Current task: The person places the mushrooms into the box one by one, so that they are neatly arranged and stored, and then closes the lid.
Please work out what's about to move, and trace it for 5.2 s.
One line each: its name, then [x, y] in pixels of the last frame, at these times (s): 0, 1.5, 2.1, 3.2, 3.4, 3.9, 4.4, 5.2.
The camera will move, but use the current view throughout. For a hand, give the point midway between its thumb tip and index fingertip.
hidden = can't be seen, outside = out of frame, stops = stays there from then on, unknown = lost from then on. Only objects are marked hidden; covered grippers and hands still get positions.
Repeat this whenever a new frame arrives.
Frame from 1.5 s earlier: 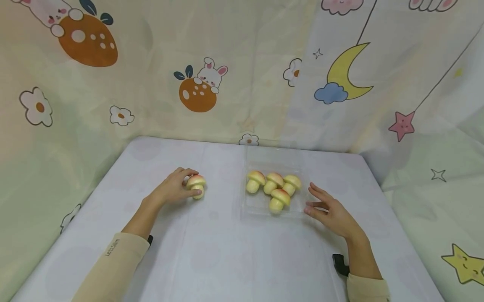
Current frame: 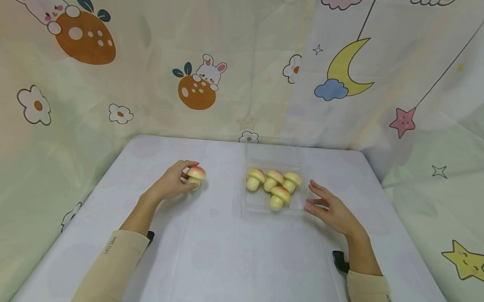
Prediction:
yellow toy mushroom with pink cap: [196, 176] [220, 174] [231, 175] [248, 178] [251, 179] [256, 184] [259, 190] [259, 194]
left hand: [199, 175] [223, 173] [234, 175] [252, 178] [255, 179] [260, 184] [264, 188] [264, 194]

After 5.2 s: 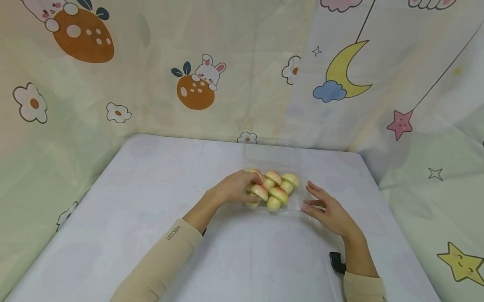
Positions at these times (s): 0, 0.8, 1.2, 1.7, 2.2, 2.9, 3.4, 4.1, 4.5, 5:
left hand: [262, 194] [261, 196] [257, 185] [248, 172] [236, 158] [240, 150] [247, 147] [243, 138] [246, 140] [244, 156]

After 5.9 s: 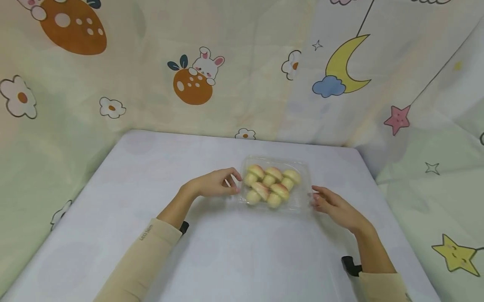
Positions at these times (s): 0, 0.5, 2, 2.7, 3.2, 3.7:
clear plastic box with hinged lid: [275, 185] [273, 183] [267, 173] stops
left hand: [241, 187] [240, 187] [239, 193] [237, 191] [233, 184] [232, 185]
right hand: [316, 193] [307, 209] [299, 196] stops

